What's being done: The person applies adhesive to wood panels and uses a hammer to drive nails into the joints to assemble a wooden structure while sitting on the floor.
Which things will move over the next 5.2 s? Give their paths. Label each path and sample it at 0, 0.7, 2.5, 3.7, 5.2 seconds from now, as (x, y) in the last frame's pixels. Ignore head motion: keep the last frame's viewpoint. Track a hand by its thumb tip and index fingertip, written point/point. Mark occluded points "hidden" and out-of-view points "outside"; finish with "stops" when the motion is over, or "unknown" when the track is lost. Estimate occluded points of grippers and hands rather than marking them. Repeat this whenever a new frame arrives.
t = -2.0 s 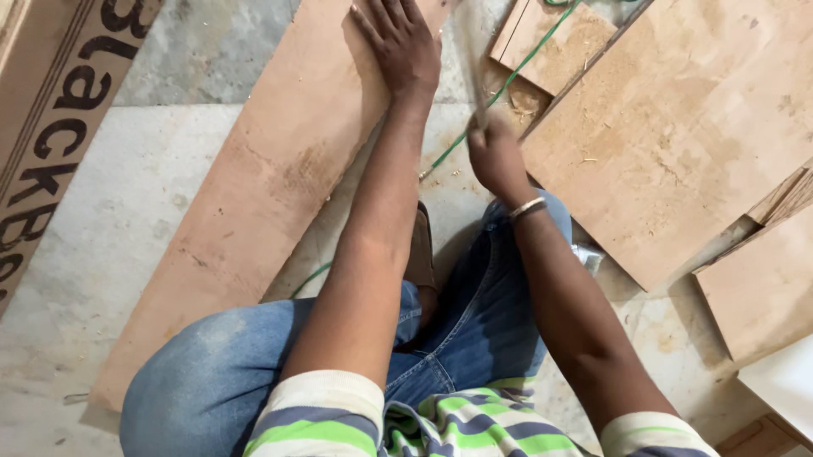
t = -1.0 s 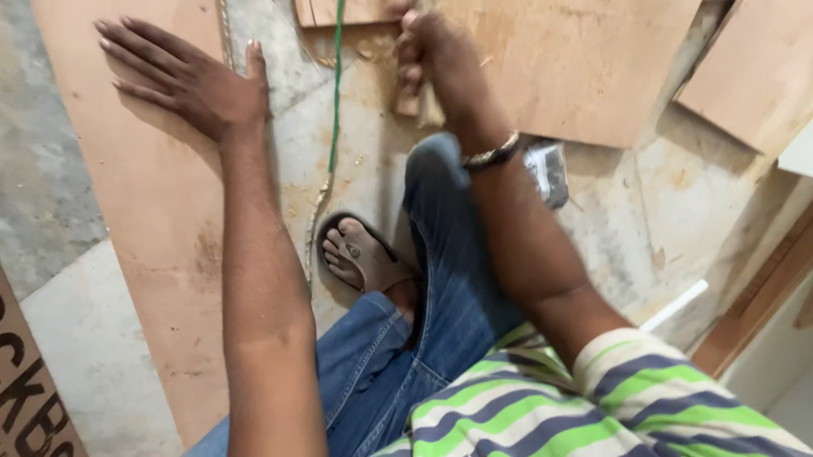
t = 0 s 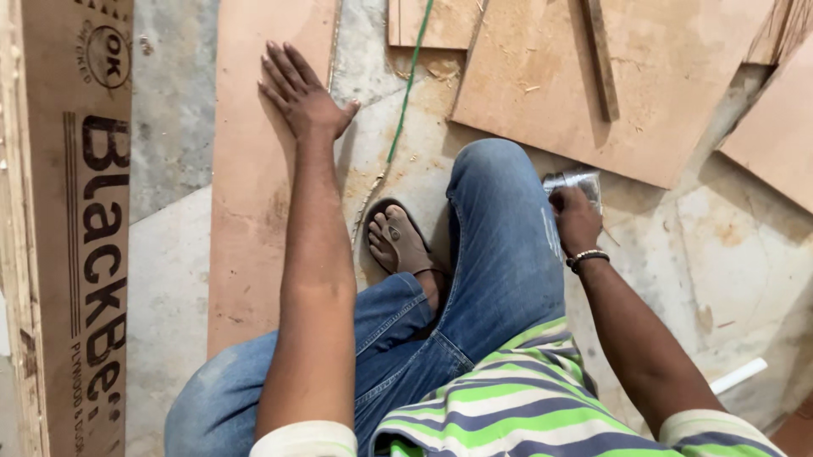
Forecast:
wooden-handled hammer: (597, 44) (597, 44) (597, 44) outside (332, 153)
long narrow plywood panel: (257, 178) (257, 178) (266, 178) (267, 273) (267, 273)
few thin nails: hidden hidden hidden (275, 185) (240, 183)
left hand: (358, 101)/(282, 47) (361, 93)/(285, 33) (261, 142)/(200, 127) (295, 172)/(291, 171) (285, 195)/(251, 193)
right hand: (550, 201)/(554, 198) (551, 205)/(547, 199) outside (573, 3)/outside (365, 193)/(361, 189)

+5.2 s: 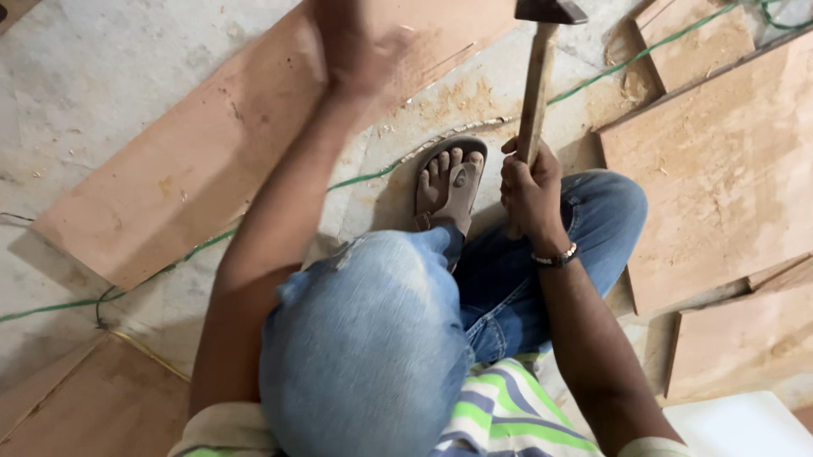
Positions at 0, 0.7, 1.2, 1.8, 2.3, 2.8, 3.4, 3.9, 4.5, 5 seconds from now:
wooden-handled hammer: (535, 95) (527, 14) outside (493, 15) (635, 38) (642, 63) (445, 41) (443, 71) (442, 71) (435, 81)
long narrow plywood panel: (267, 121) (387, 54) (318, 53) (180, 51) (139, 84) stops
left hand: (403, 44)/outside (355, 52)/(313, 4) unknown
right hand: (510, 158)/(508, 150) (482, 102)/(483, 75) (482, 50)/(483, 10) (483, 106)/(479, 84) (524, 117)/(518, 98) (514, 108)/(504, 109) (476, 105)/(468, 103) (476, 102)/(471, 106) (470, 120)/(467, 118) (461, 143)/(456, 122)

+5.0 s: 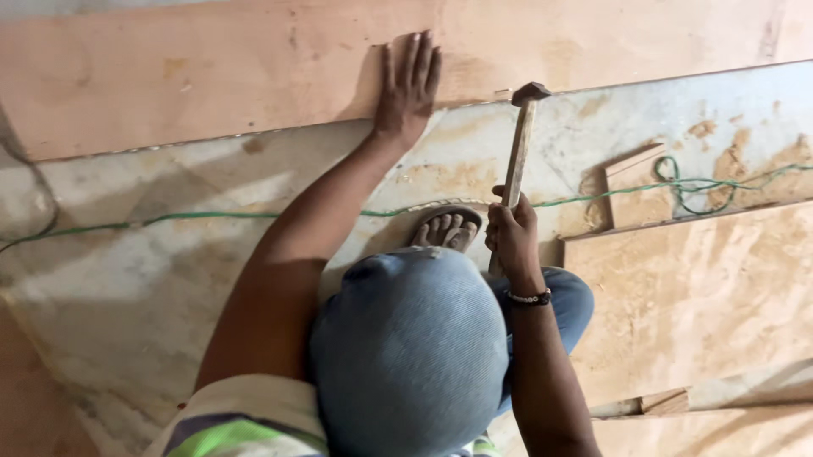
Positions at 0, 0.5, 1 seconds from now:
right hand: (495, 207)/(494, 191) (504, 191)/(500, 194) (512, 194)/(510, 188)

